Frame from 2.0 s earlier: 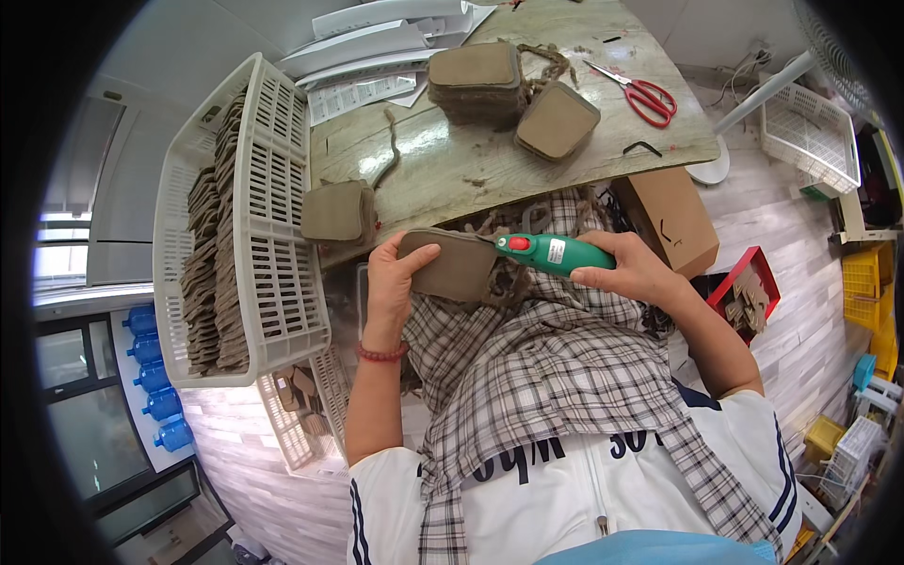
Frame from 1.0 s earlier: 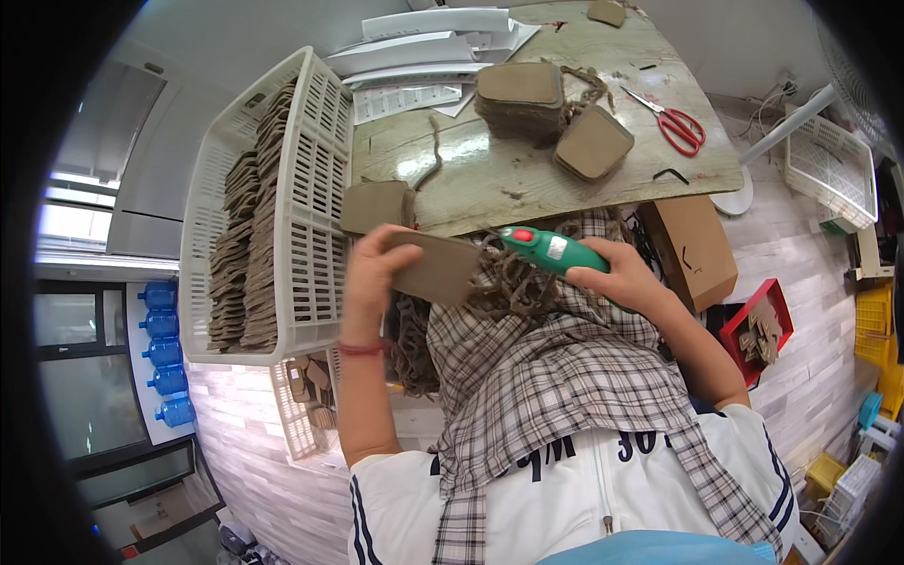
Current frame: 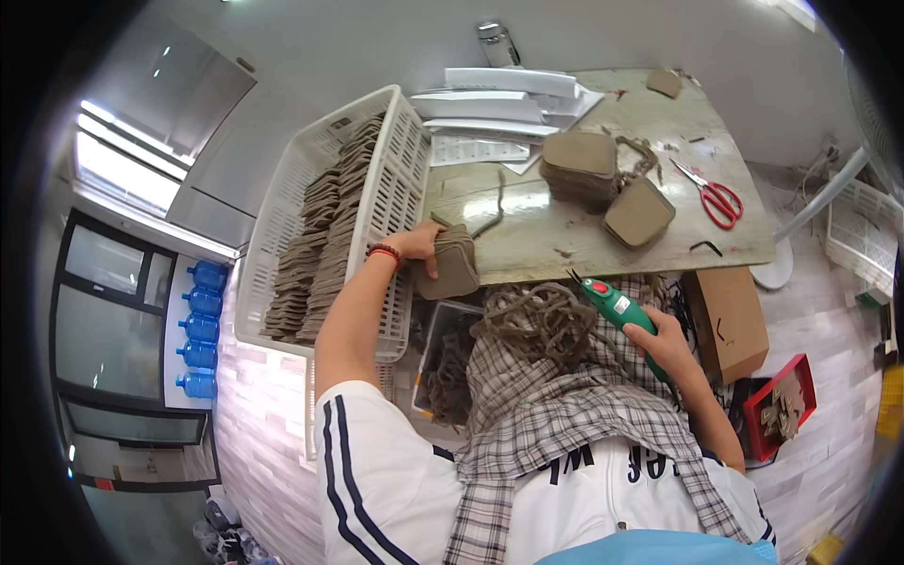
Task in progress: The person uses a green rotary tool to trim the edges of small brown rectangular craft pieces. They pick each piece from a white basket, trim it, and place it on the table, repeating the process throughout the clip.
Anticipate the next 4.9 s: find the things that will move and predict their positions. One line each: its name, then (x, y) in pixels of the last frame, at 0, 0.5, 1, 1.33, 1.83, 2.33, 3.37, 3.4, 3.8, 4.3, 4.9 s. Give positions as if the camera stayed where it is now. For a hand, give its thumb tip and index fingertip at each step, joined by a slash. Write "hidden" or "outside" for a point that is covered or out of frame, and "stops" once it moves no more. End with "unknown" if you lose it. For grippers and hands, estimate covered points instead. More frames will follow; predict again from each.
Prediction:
green electric trimming tool: (619, 308) (625, 305) (627, 303) (626, 298) (608, 296) (608, 291) (636, 293) (643, 292) (685, 293) (666, 297) (649, 284)
stack of trimmed brown pieces: (446, 263) (460, 251) (453, 228) (273, 137) (319, 155) (325, 153) (310, 160) (310, 160) hidden hidden hidden
short stack of untrimmed brown pieces: (638, 213) (638, 213) (638, 213) (638, 213) (638, 213) (638, 213) (638, 213) (638, 213) (633, 208) (606, 236) (581, 235)
left hand: (433, 278)/(444, 230) (456, 251)/(456, 226) (463, 224)/(470, 197) (300, 153)/(282, 121) (313, 170)/(321, 147) (324, 167)/(333, 148) (422, 129)/(415, 121) (454, 132)/(447, 127) (638, 218)/(633, 191) (591, 253)/(585, 221) (565, 250)/(554, 219)
right hand: (627, 331)/(630, 327) (634, 326)/(634, 320) (634, 322)/(636, 320) (633, 318)/(636, 315) (611, 314)/(620, 307) (611, 311)/(619, 304) (638, 312)/(642, 305) (644, 312)/(647, 305) (683, 319)/(687, 309) (664, 322)/(673, 307) (646, 309)/(655, 296)

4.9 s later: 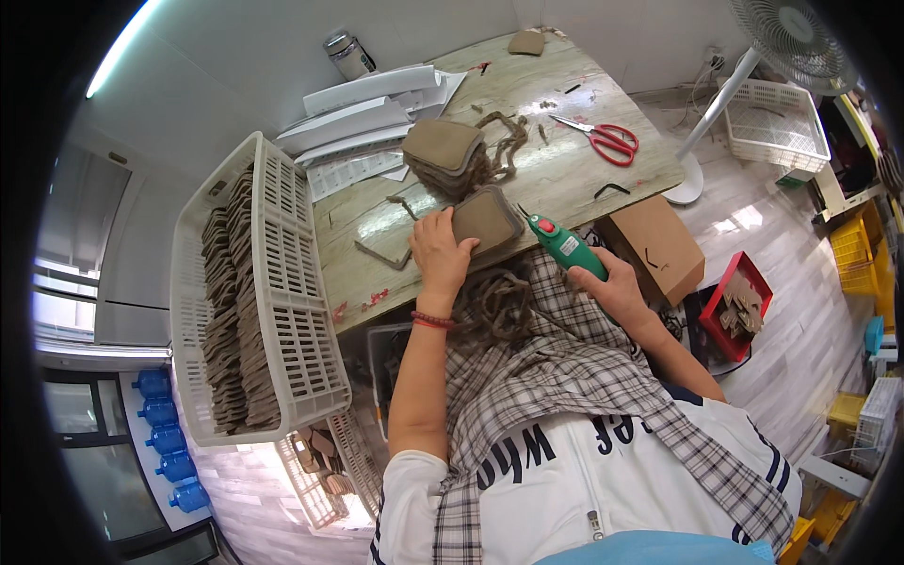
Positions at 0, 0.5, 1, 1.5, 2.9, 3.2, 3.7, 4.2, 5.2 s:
green electric trimming tool: (568, 247) (564, 249) (528, 253) (527, 252) (552, 280) (540, 282) (541, 294) (536, 304) (557, 266)
brown rectangular fabric piece: (483, 219) (454, 228) (398, 214) (414, 216) (469, 291) (480, 305) (435, 317) (441, 328) (361, 275)
left hand: (473, 241)/(452, 215) (454, 237)/(437, 233) (420, 226)/(394, 214) (440, 228)/(412, 215) (467, 313)/(458, 271) (478, 326)/(474, 283) (419, 306)/(415, 294) (429, 316)/(428, 304) (425, 250)/(395, 222)
right hand: (573, 273)/(579, 256) (569, 273)/(576, 256) (535, 282)/(542, 257) (537, 283)/(543, 258) (569, 310)/(571, 275) (555, 313)/(558, 280) (561, 317)/(560, 294) (557, 328)/(555, 296) (571, 291)/(574, 279)

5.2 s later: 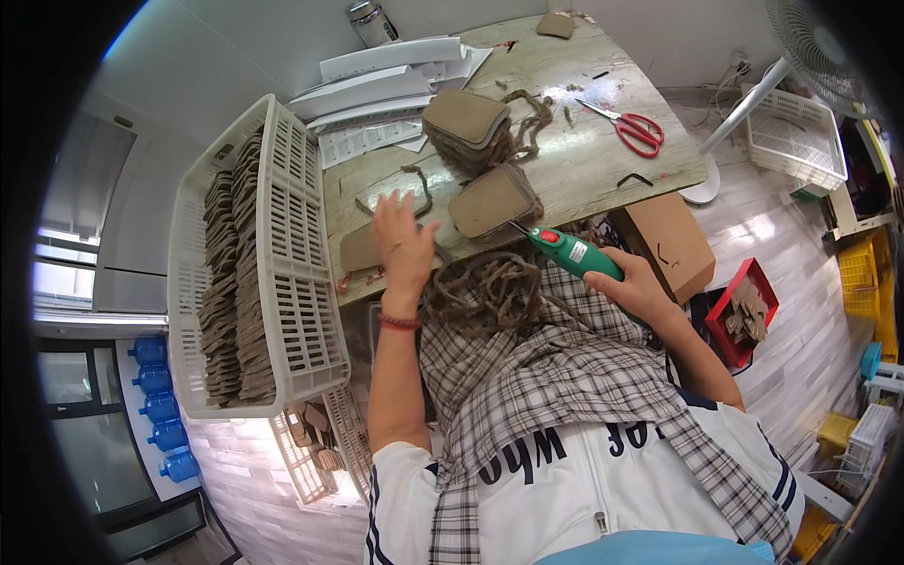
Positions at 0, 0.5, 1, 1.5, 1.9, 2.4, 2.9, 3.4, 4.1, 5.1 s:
green electric trimming tool: (575, 253) (580, 251) (586, 246) (554, 237) (544, 241) (551, 225) (573, 239) (567, 266) (562, 271) (537, 284)
brown rectangular fabric piece: (493, 201) (495, 206) (498, 209) (410, 203) (422, 196) (465, 207) (474, 247) (479, 272) (473, 299) (484, 316)
left hand: (436, 225)/(407, 194) (477, 224)/(459, 198) (477, 225)/(462, 213) (431, 217)/(402, 201) (447, 207)/(411, 195) (491, 226)/(461, 205) (480, 268)/(463, 228) (474, 297)/(465, 248) (462, 306)/(464, 275) (481, 303)/(479, 289)
right hand: (588, 279)/(590, 268) (591, 278)/(595, 264) (595, 273)/(597, 264) (563, 267)/(568, 244) (555, 272)/(560, 248) (560, 258)/(567, 235) (587, 270)/(588, 245) (583, 297)/(586, 258) (581, 297)/(578, 269) (558, 307)/(554, 277)

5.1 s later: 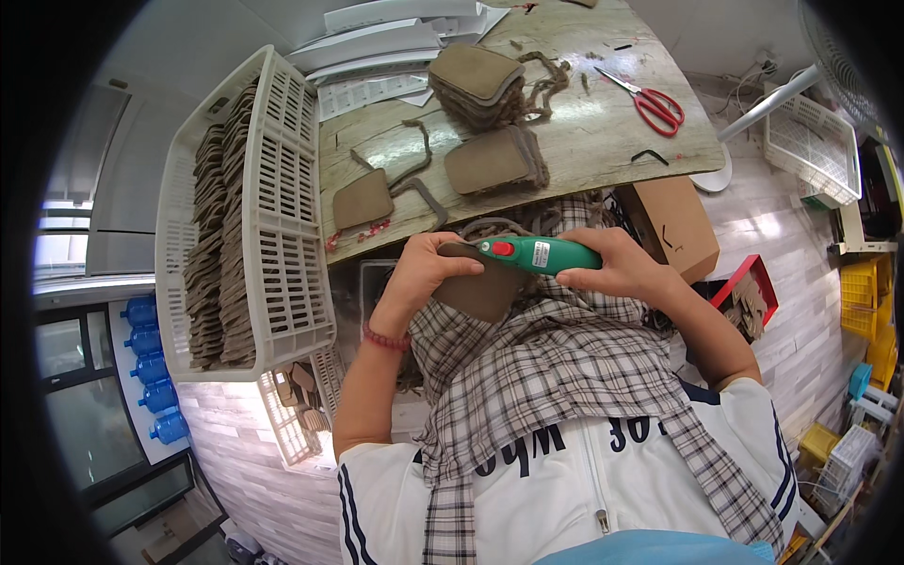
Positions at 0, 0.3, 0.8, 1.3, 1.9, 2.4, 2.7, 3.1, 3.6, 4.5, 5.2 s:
green electric trimming tool: (540, 253) (548, 229) (595, 230) (575, 216) (562, 212) (574, 192) (591, 212) (576, 233) (570, 233) (545, 247) (528, 237)
brown rectangular fabric piece: (480, 282) (405, 242) (358, 202) stops
brown rectangular fabric piece: (493, 161) (493, 161) (499, 160) (427, 164) (452, 159) (491, 185) (479, 208) (487, 236) (484, 256) (480, 270) (429, 251)
left hand: (478, 268)/(477, 253) (397, 229)/(393, 205) (474, 181)/(456, 146) (447, 179)/(421, 165) (479, 177)/(445, 160) (515, 211)/(491, 182) (483, 231)/(468, 190) (481, 260)/(479, 211) (467, 272)/(475, 235) (472, 254)/(473, 240) (413, 230)/(410, 217)
right hand: (561, 280)/(558, 247) (567, 258)/(565, 230) (605, 256)/(606, 243) (582, 250)/(590, 229) (570, 249)/(577, 226) (581, 230)/(588, 208) (604, 248)/(607, 220) (591, 268)/(596, 229) (587, 263)/(587, 234) (566, 276)/(568, 244) (548, 267)/(549, 239)

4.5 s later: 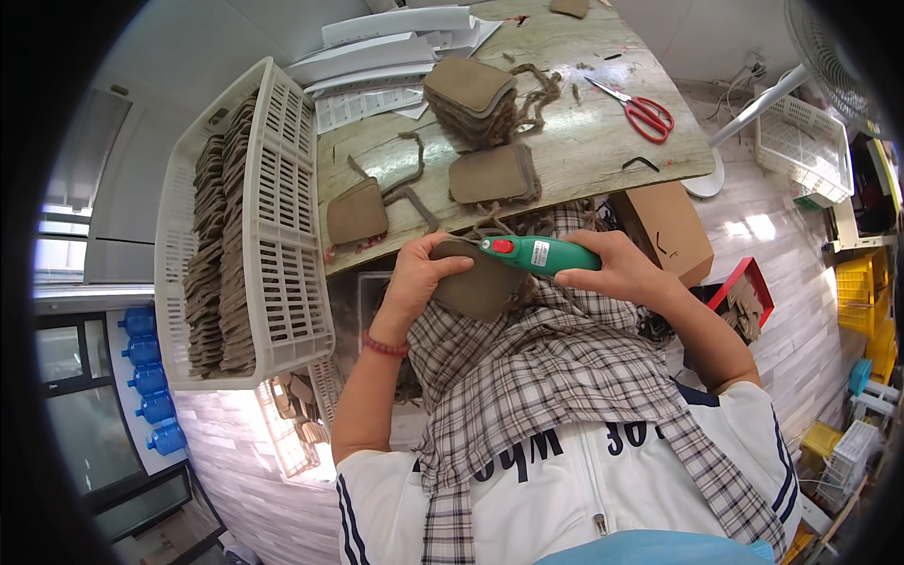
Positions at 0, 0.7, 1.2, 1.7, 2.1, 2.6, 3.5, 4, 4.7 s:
green electric trimming tool: (540, 254) (523, 245) (587, 239) (596, 235) (566, 223) (555, 216) (588, 197) (582, 238) (567, 248)
brown rectangular fabric piece: (476, 278) (427, 260) (356, 209) stops
brown rectangular fabric piece: (492, 174) (492, 174) (492, 174) (502, 181) (439, 167) (445, 149) (493, 183) (487, 223) (453, 249)
left hand: (469, 263)/(469, 249) (410, 240)/(407, 228) (447, 186)/(434, 153) (478, 202)/(461, 185) (448, 186)/(426, 172) (455, 166)/(432, 152) (497, 205)/(477, 179) (478, 242)/(475, 208) (441, 238)/(434, 223)
right hand: (561, 282)/(562, 251) (542, 274)/(543, 247) (598, 266)/(602, 252) (606, 262)/(607, 248) (574, 253)/(580, 232) (562, 251)/(572, 228) (594, 231)/(600, 210) (592, 270)/(599, 238) (583, 275)/(582, 255)

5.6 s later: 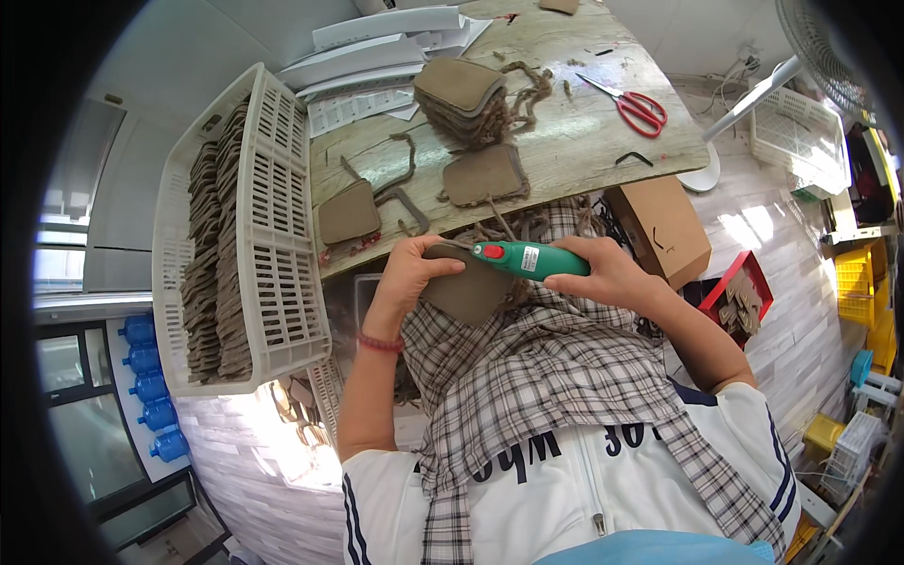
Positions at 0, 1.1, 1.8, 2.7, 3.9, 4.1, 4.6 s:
green electric trimming tool: (531, 258) (592, 238) (542, 226) (554, 195) (550, 230) (551, 233) (547, 247)
brown rectangular fabric piece: (468, 284) (351, 211) stops
brown rectangular fabric piece: (484, 175) (490, 179) (415, 176) (478, 194) (484, 252) (473, 263) (438, 260)
left hand: (460, 266)/(460, 252) (473, 198)/(457, 166) (438, 186)/(406, 174) (501, 217)/(477, 192) (476, 273)/(480, 227) (461, 276)/(467, 235) (422, 243)/(418, 231)
right hand: (550, 286)/(552, 259) (602, 265)/(607, 255) (553, 258)/(560, 233) (563, 228)/(569, 209) (566, 261)/(569, 232) (569, 261)/(569, 238) (566, 273)/(566, 249)

